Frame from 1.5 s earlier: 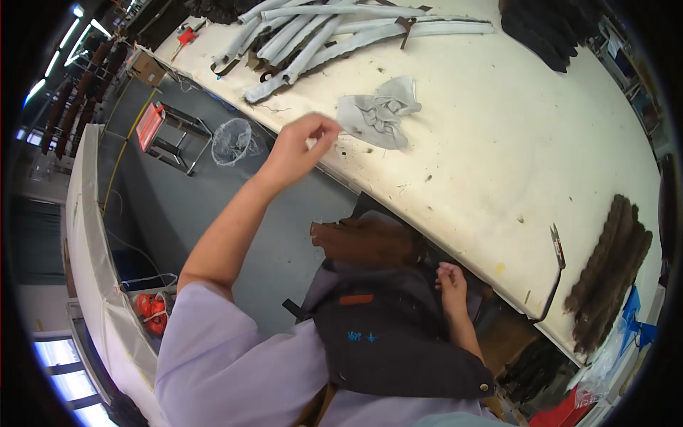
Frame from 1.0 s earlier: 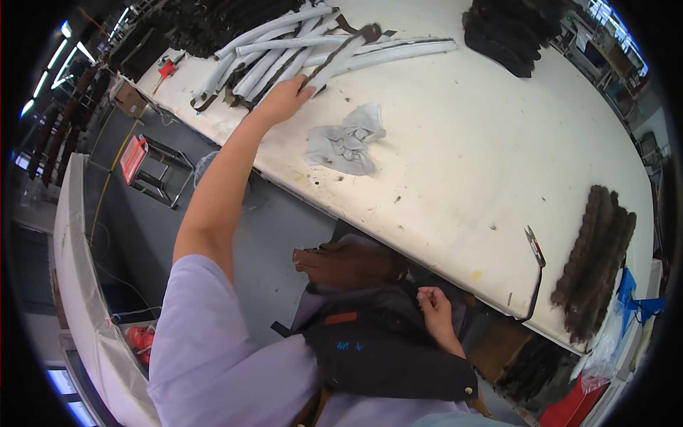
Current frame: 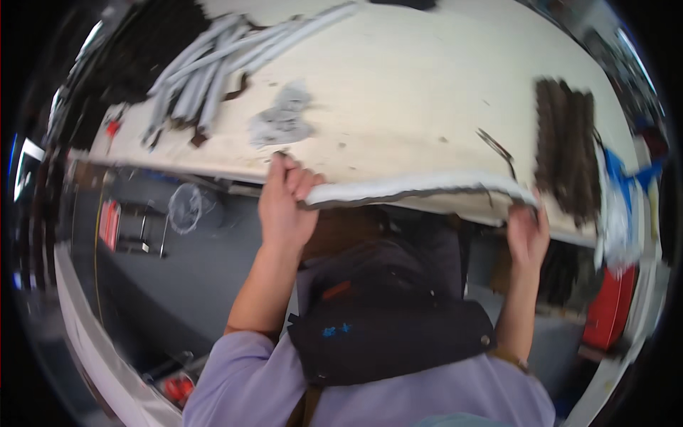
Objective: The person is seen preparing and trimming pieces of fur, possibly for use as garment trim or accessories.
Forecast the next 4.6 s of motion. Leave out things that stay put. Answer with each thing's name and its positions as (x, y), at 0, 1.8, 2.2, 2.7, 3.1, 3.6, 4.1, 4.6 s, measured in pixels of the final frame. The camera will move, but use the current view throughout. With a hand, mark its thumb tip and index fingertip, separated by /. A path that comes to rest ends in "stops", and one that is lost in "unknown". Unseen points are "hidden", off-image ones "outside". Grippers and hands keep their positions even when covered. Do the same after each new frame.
brown fur tube with white backing: (422, 185) (478, 279) (463, 274) (456, 259) (474, 269) (465, 262) (454, 269) (489, 274)
brown fabric ribbon: (299, 201) hidden hidden (406, 287) (421, 296) (409, 292) (449, 248) (454, 276)
left hand: (277, 157)/(293, 168) (424, 298)/(402, 291) (422, 306)/(410, 301) (390, 303)/(370, 303) (410, 309)/(395, 305) (332, 319)/(319, 315) (382, 247)/(379, 264) (446, 288)/(435, 299)
right hand: (541, 208)/(529, 189) (528, 249)/(519, 244) (495, 241)/(493, 247) (497, 241)/(488, 243) (487, 243)/(485, 245) (477, 245)/(476, 241) (497, 238)/(492, 248) (515, 258)/(509, 268)

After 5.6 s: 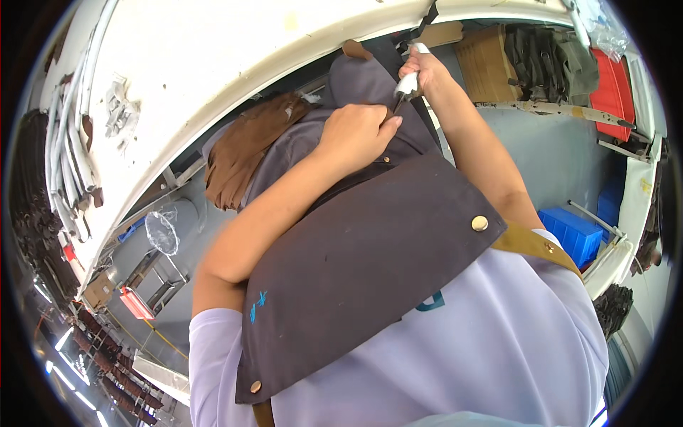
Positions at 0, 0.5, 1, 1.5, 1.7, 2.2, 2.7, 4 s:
brown fur tube with white backing: (408, 83) (365, 127) (333, 119) (247, 62) (237, 50) (292, 72) (317, 43) (328, 27)
brown fabric ribbon: (394, 107) (287, 193) (213, 84) (168, 5) (187, 1) hidden hidden (187, 40)
left hand: (396, 124)/(376, 133) (296, 208)/(270, 219) (309, 170)/(296, 155) (213, 13)/(202, 23) (213, 3)/(209, 11) (219, 2)/(200, 20) (197, 21)/(193, 23) (209, 65)/(210, 31)
right hand: (411, 46)/(412, 51) (417, 46)/(419, 55) outside/(359, 9) (188, 61)/(193, 66) (201, 61)/(216, 62) (365, 145)/(372, 164) (444, 139)/(451, 143) (368, 56)/(381, 16)

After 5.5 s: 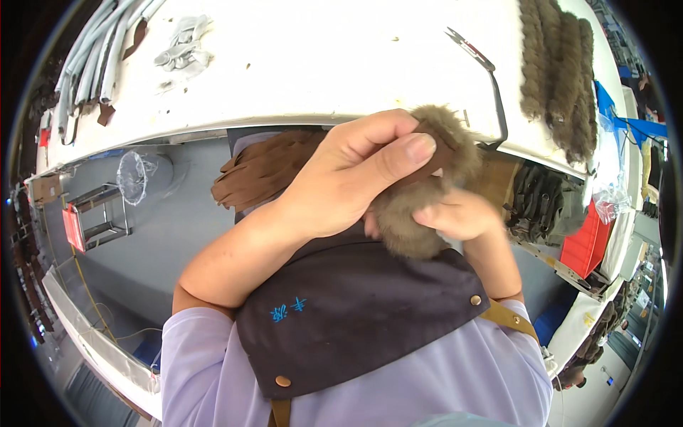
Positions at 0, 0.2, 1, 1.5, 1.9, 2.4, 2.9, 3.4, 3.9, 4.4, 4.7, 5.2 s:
brown fur tube with white backing: (425, 181) (388, 174) (359, 166) (352, 137) (357, 135) (366, 146) (365, 143) (370, 144) (388, 173) (409, 201) (412, 189) (419, 162)
brown fabric ribbon: (432, 155) (392, 130) (359, 121) (358, 164) (368, 165) (380, 181) (370, 171) (376, 173) (376, 195) (354, 198) (385, 162) (383, 173)
metal thread snips with black strap: (471, 50) (471, 50) (427, 212) (400, 207) (407, 203) (412, 193) (405, 211) (400, 203) (463, 193) (461, 183) (462, 173) (443, 162)
left hand: (412, 144)/(426, 152) (380, 127)/(378, 154) (337, 120)/(325, 157) (342, 161)/(337, 192) (346, 171)/(349, 199) (358, 179)/(379, 200) (345, 173)/(372, 198) (355, 185)/(375, 203) (355, 173)/(385, 189) (358, 153)/(413, 146) (373, 176)/(355, 150) (366, 166)/(373, 157)
right hand: (424, 206)/(385, 192) (459, 61)/(468, 45) (436, 206)/(410, 211) (433, 163)/(388, 254) (437, 166)/(394, 253) (429, 175)/(405, 244) (431, 183)/(399, 259) (416, 182)/(403, 247) (467, 214)/(434, 196) (403, 192)/(413, 162) (406, 179)/(426, 163) (410, 177)/(423, 160)

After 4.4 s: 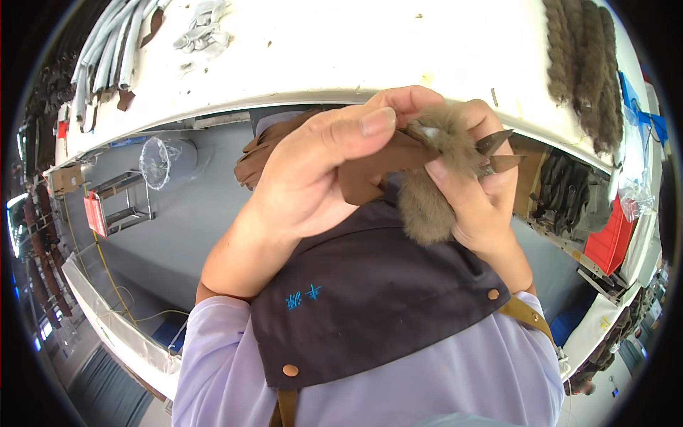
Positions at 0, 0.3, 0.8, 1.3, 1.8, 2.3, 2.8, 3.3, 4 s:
brown fur tube with white backing: (438, 171) (440, 161) (447, 132) (454, 178) (444, 174) (421, 140) (425, 142) (424, 138) (430, 168)
brown fabric ribbon: (379, 165) (411, 133) (410, 143) (408, 154) hidden hidden hidden hidden (401, 167)
metal thread snips with black strap: (491, 156) (491, 147) (471, 136) (492, 120) (475, 110) (459, 203) (451, 187) (462, 160) (474, 123)
left hand: (383, 115)/(441, 115) (399, 144)/(380, 116) (392, 136)/(398, 124) (396, 132)/(416, 154) (424, 163)/(413, 164) (411, 166)/(391, 163) (424, 184)/(392, 176) (418, 173)/(392, 174) (393, 129)/(404, 165)
right hand: (430, 162)/(441, 129) (434, 150)/(454, 134) (437, 149)/(451, 132) (474, 131)/(429, 107) (444, 132)/(427, 105) (493, 175)/(433, 220) (467, 170)/(437, 228) (451, 161)/(430, 197) (439, 130)/(423, 129)

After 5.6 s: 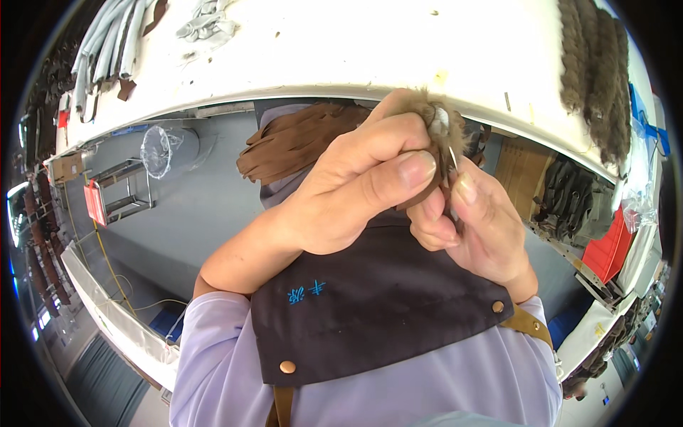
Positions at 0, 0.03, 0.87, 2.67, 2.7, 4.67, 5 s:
brown fur tube with white backing: (440, 133) (440, 133) (449, 172) (614, 76) stops
brown fabric ribbon: (425, 192) (425, 192) (412, 170) (255, 89) (268, 81) hidden hidden
metal thread snips with black strap: (451, 179) (451, 179) (491, 124) (528, 41) (516, 37) (509, 39) (509, 39)
white-backed fur tube with brown ribbon: hidden hidden hidden hidden hidden outside (432, 11)
left hand: (422, 171)/(441, 166) (421, 170)/(442, 164) (398, 130)/(427, 147) (192, 39)/(263, 36) (193, 21)/(285, 22) outside (324, 185)/(326, 191)
right hand: (470, 174)/(437, 220) (468, 173)/(437, 217) (448, 168)/(440, 125) (538, 42)/(540, 25) (513, 42)/(514, 23) (384, 3)/(333, 39) outside

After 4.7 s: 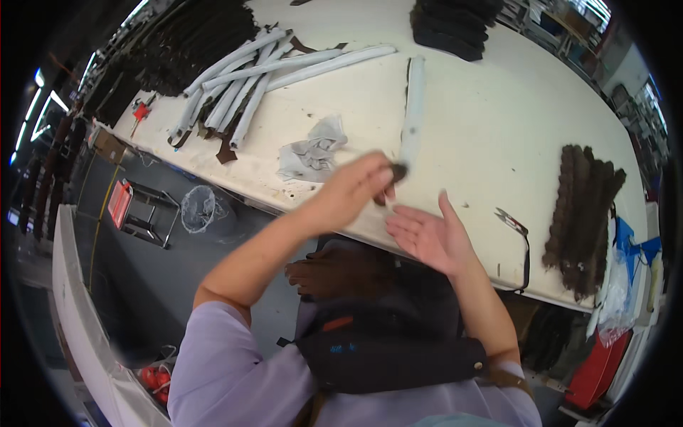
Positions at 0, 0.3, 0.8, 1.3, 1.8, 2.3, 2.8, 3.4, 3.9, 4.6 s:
white-backed fur tube with brown ribbon: (412, 115) (468, 214) (495, 331) (463, 337) (451, 331) (426, 335) (432, 338) (459, 317) (457, 330) (456, 320)
left hand: (378, 162)/(379, 167) (367, 310)/(364, 314) (375, 344)/(358, 338) (352, 358)/(354, 352) (410, 286)/(411, 314) (385, 324)/(371, 344) (386, 321)/(378, 338) (418, 319)/(403, 320) (376, 350)/(386, 344) (399, 338)/(395, 333)
right hand: (443, 205)/(407, 220) (509, 150)/(500, 145) (570, 299)/(563, 305) (523, 310)/(516, 312) (496, 323)/(484, 324) (490, 310)/(484, 313) (501, 313)/(489, 323) (520, 293)/(519, 306) (505, 308)/(497, 313) (490, 299)/(489, 303)

